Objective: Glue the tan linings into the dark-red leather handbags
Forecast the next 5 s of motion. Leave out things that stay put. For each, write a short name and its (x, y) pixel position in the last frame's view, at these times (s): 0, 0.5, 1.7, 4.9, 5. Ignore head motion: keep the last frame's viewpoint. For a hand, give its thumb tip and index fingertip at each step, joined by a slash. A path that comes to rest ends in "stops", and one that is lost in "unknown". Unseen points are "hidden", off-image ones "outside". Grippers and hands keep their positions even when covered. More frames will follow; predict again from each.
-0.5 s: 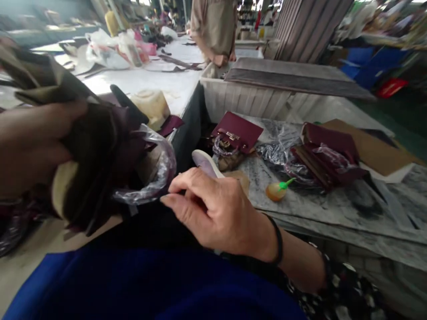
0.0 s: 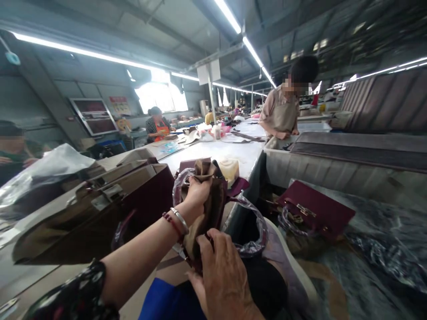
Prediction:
dark-red handbag with tan lining: (206, 222) (196, 210) (192, 219) (199, 228) (197, 227)
left hand: (214, 175)/(208, 173) (201, 179)/(201, 175) (202, 199)/(204, 189) (214, 192)/(212, 190) (215, 193)/(213, 190)
right hand: (191, 260)/(196, 237) (217, 226)/(213, 211) (216, 198)/(220, 185) unknown

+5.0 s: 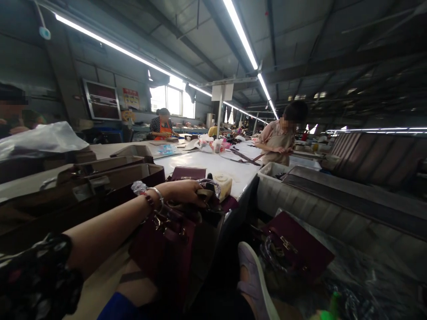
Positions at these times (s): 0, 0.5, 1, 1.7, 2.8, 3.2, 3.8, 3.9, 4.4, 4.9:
dark-red handbag with tan lining: (179, 240) (180, 240) (177, 242) (178, 247) stops
amber glue bottle with green nozzle: hidden (277, 298) (284, 295) (268, 252) (269, 256) (267, 259) (271, 253) (270, 255) (267, 262) (264, 264)

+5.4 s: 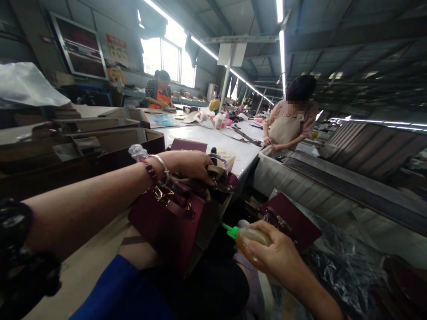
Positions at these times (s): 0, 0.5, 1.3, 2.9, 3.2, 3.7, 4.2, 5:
dark-red handbag with tan lining: (179, 218) (180, 217) (180, 216) (172, 205) (171, 208) hidden hidden (151, 231)
amber glue bottle with green nozzle: (254, 245) (247, 252) (257, 244) (234, 236) (233, 235) (230, 244) (229, 249) (230, 245)
left hand: (213, 184)/(207, 179) (212, 184)/(209, 180) (212, 184)/(209, 179) (186, 182)/(183, 182) (182, 184)/(185, 186) unknown
right hand: (249, 240)/(246, 233) (245, 246)/(241, 241) (253, 241)/(250, 232) (229, 235)/(229, 231) (228, 234)/(228, 229) (226, 236)/(226, 232) (225, 241)/(224, 236) (225, 245)/(224, 240)

